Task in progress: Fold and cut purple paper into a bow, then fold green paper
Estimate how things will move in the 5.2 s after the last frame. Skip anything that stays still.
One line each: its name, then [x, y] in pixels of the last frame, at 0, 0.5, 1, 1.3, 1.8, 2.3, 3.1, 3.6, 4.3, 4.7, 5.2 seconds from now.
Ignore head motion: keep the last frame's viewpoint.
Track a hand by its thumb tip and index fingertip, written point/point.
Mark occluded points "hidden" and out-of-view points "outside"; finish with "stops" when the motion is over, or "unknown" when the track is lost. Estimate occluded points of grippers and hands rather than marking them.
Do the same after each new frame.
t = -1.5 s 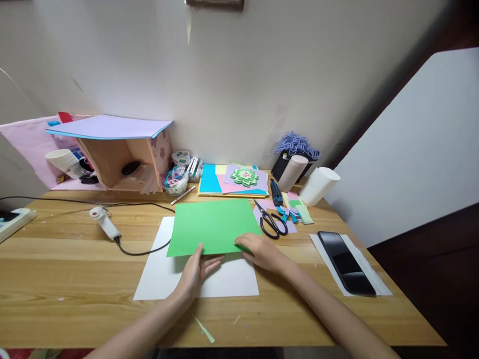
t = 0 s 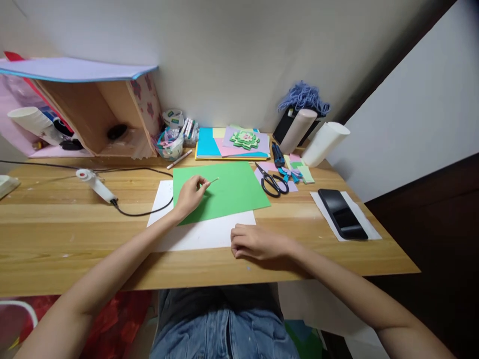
large green paper sheet: [220, 191] [220, 191] [220, 191] [212, 187] [215, 183] [214, 185] [224, 162] [221, 144] [215, 175] stops
left hand: [208, 183]/[206, 186] [158, 134]/[160, 136] [206, 208]/[209, 193] [211, 216]/[220, 208] [207, 206]/[208, 212] [208, 215]/[203, 218] [200, 157]/[197, 160] [202, 175]/[202, 179] [223, 202]/[223, 203] [223, 198]/[222, 202] [222, 197]/[217, 201]
right hand: [236, 252]/[239, 257] [181, 138]/[179, 140] [208, 160]/[210, 164] [245, 209]/[237, 195] [245, 206]/[244, 209] [245, 212]/[250, 211] [254, 159]/[253, 162] [265, 171]/[259, 172] [250, 196]/[249, 197] [248, 194]/[250, 196] [247, 194]/[252, 195]

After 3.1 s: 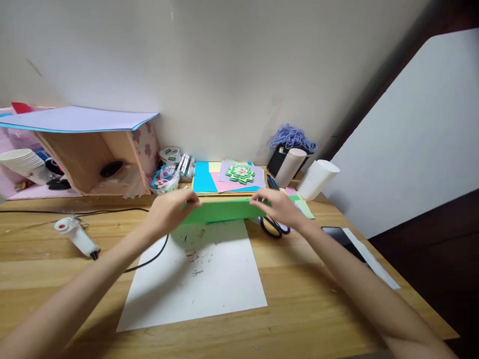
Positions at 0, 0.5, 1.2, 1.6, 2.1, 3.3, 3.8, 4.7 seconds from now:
large green paper sheet: [223, 209] [220, 192] [214, 218] stops
left hand: [198, 203]/[195, 205] [200, 225]/[199, 228] [223, 249]/[222, 249] [223, 243]/[221, 248] [222, 243]/[216, 247] [225, 248]/[225, 250] [225, 247]/[225, 250] [243, 243]/[240, 246]
right hand: [253, 202]/[252, 204] [267, 216]/[260, 217] [252, 240]/[251, 241] [250, 237]/[252, 239] [249, 236]/[254, 237] [255, 245]/[256, 246] [250, 243]/[251, 245] [255, 240]/[257, 243]

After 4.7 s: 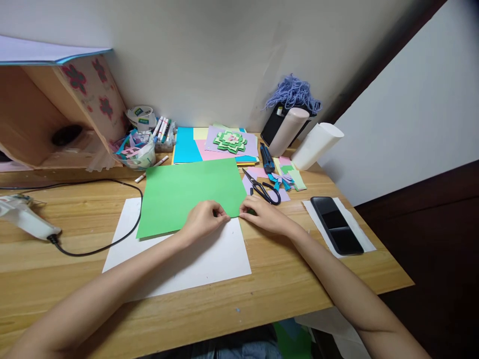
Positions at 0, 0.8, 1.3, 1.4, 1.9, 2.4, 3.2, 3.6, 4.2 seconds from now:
left hand: [228, 217]/[225, 220] [225, 217]/[224, 221] [225, 217]/[224, 220] [225, 218]/[224, 220] [227, 217]/[223, 220] [218, 219]/[214, 221] [200, 226]/[196, 225] [191, 228]/[187, 227] [177, 229]/[176, 233]
right hand: [241, 214]/[243, 217] [249, 212]/[252, 215] [257, 210]/[257, 214] [259, 210]/[258, 213] [238, 219]/[235, 223] stops

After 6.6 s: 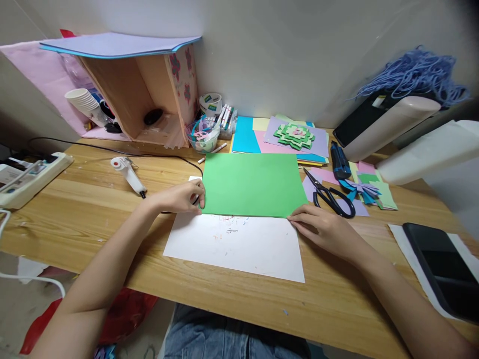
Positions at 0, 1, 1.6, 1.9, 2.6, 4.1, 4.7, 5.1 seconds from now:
left hand: [201, 213]/[201, 208] [233, 212]/[228, 214] [233, 211]/[229, 212] [232, 212]/[228, 213] [221, 211]/[214, 209] [260, 211]/[258, 216] [275, 215]/[267, 216] [270, 214]/[267, 215]
right hand: [296, 223]/[290, 224] [290, 222]/[282, 216] [251, 237]/[242, 217] [274, 233]/[264, 216] [316, 229]/[302, 216] [278, 214]/[275, 216] stops

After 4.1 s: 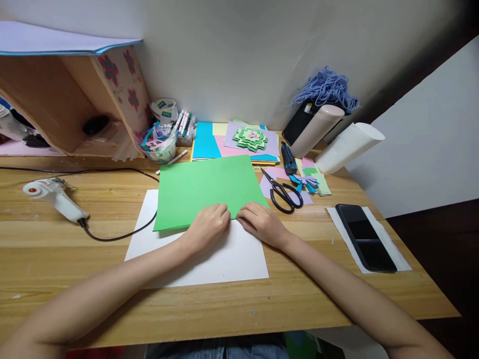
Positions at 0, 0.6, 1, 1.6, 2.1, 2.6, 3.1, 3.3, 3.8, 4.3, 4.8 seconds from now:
left hand: [224, 217]/[223, 222] [237, 219]/[231, 221] [234, 219]/[231, 221] [231, 217]/[229, 222] [235, 217]/[237, 219] [243, 217]/[242, 220] [241, 215]/[239, 219] [242, 215]/[239, 219] [247, 216]/[245, 217] [250, 215]/[248, 219] [258, 216]/[256, 220]
right hand: [240, 218]/[238, 220] [238, 218]/[239, 219] [240, 218]/[240, 218] [247, 213]/[247, 217] [253, 215]/[253, 219] [254, 217]/[254, 222] [255, 214]/[255, 217] [257, 212]/[258, 217] [260, 212]/[264, 217] [268, 215]/[269, 220] [268, 215]/[268, 219]

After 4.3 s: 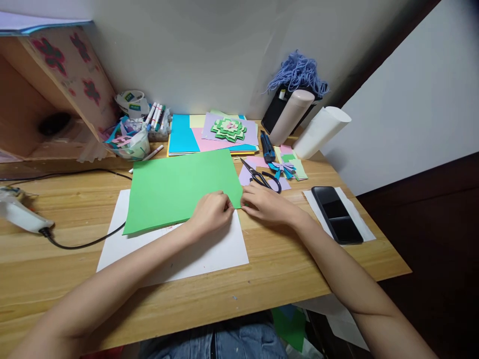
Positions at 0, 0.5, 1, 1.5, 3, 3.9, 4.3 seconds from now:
left hand: [229, 207]/[228, 211] [236, 207]/[235, 211] [234, 208]/[231, 211] [236, 207]/[231, 207] [192, 222]/[196, 222] [201, 215]/[199, 218] [202, 213]/[195, 217]
right hand: [245, 205]/[247, 210] [247, 205]/[247, 209] [249, 205]/[252, 209] [254, 202]/[260, 208] [212, 216]/[213, 220] [216, 212]/[216, 215] [216, 210]/[217, 213]

